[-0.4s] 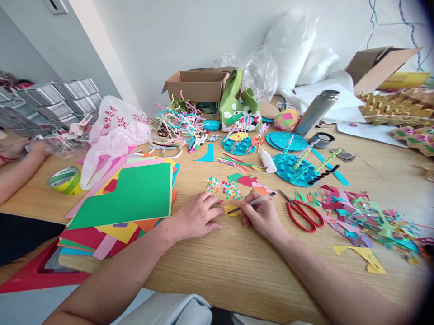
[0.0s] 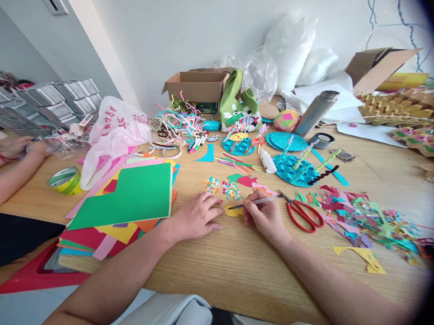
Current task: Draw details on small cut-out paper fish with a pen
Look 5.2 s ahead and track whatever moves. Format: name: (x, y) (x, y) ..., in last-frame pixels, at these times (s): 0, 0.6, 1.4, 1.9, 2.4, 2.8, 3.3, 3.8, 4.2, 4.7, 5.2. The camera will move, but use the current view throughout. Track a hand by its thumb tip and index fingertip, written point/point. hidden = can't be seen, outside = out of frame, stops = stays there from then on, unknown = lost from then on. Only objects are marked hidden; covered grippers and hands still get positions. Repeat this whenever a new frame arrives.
grey pen: (254, 202) (256, 203) (255, 202) (263, 200) (253, 201) stops
left hand: (220, 227)/(225, 213) (220, 228)/(225, 213) (220, 225)/(225, 210) (231, 238)/(233, 215) (224, 233)/(230, 219) stops
right hand: (240, 199)/(248, 206) (239, 198)/(247, 205) (243, 197)/(251, 205) (249, 194)/(256, 202) (238, 199)/(247, 204) stops

